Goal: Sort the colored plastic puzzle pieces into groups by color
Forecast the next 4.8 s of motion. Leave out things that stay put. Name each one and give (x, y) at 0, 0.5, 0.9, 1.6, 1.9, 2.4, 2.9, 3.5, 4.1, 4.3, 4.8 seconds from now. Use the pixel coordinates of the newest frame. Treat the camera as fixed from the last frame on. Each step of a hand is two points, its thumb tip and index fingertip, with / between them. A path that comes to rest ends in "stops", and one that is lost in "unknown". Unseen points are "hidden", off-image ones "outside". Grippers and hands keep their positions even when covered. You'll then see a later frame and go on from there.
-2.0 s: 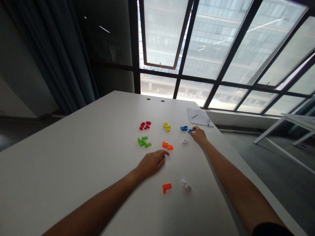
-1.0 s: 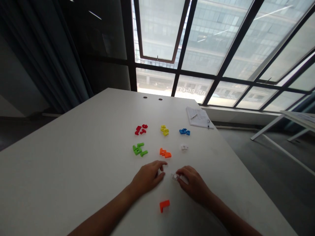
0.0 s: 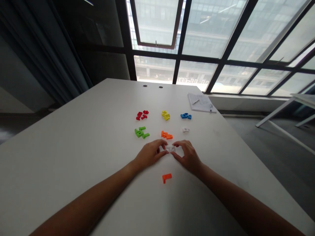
white plastic puzzle piece: (170, 149) (171, 151) (180, 144) (184, 131) stops
orange L-shaped puzzle piece: (167, 178) (167, 178) (167, 178) (167, 178) (167, 175) (169, 152) (177, 141) (172, 134) stops
left hand: (167, 152)/(167, 147) (168, 153)/(168, 148) (165, 150)/(167, 143) (166, 157)/(167, 155) (166, 183)/(166, 173) (168, 156)/(167, 150) (166, 150)/(166, 144) (163, 152)/(165, 152) (166, 150)/(166, 140) stops
right hand: (172, 152)/(173, 146) (173, 153)/(175, 148) (182, 145)/(183, 141) (198, 133)/(197, 131) (177, 159)/(177, 157) (172, 156)/(172, 154) (181, 144)/(180, 142) (178, 138)/(175, 130) (172, 139)/(172, 129) stops

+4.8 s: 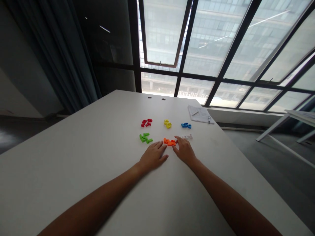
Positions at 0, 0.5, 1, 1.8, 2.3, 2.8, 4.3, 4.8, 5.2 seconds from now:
bunch of multicolored puzzle pieces: (165, 132) (165, 132) (165, 132) (165, 132) (165, 132) (165, 132) (167, 132) (163, 139) (164, 141)
left hand: (167, 156)/(168, 146) (151, 181)/(158, 179) (156, 177)/(158, 153) (155, 177)/(158, 153) (155, 177)/(156, 151) (154, 179)/(158, 157) (165, 130)/(167, 123) (153, 150)/(154, 131) (161, 148)/(162, 133)
right hand: (174, 145)/(174, 137) (182, 186)/(174, 185) (162, 176)/(165, 154) (162, 175)/(166, 154) (164, 175)/(166, 157) (166, 178)/(166, 160) (168, 128)/(169, 120) (173, 148)/(174, 132) (164, 147)/(165, 134)

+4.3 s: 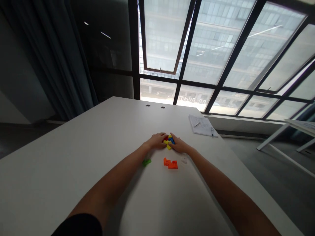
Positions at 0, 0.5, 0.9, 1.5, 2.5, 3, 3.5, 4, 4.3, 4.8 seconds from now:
bunch of multicolored puzzle pieces: (167, 147) (163, 159) (164, 161) (164, 160) (168, 160) (166, 163) (160, 161) (165, 163) (159, 162) (152, 160)
left hand: (166, 145)/(168, 136) (152, 174)/(153, 148) (162, 170)/(163, 151) (159, 156)/(161, 149) (163, 166)/(162, 159) (164, 175)/(164, 153) (159, 159)/(160, 149) (165, 164)/(167, 163) (162, 145)/(160, 143) (182, 162)/(179, 149)
right hand: (169, 143)/(169, 133) (176, 170)/(175, 149) (165, 169)/(166, 152) (169, 161)/(169, 148) (174, 152)/(165, 143) (171, 179)/(171, 158) (166, 155)/(165, 148) (181, 159)/(179, 154) (181, 160)/(178, 156) (190, 153)/(188, 151)

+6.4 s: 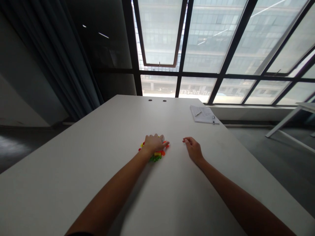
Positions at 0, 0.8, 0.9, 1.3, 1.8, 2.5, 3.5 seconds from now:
bunch of multicolored puzzle pieces: (155, 150) (150, 147) (147, 146) (129, 144) (116, 145) (118, 141) (116, 142)
left hand: (169, 142)/(163, 138) (167, 145)/(167, 140) (164, 145)/(165, 140) (146, 142)/(148, 137) (130, 138)/(134, 132) (122, 134)/(124, 128) (115, 155)/(114, 150)

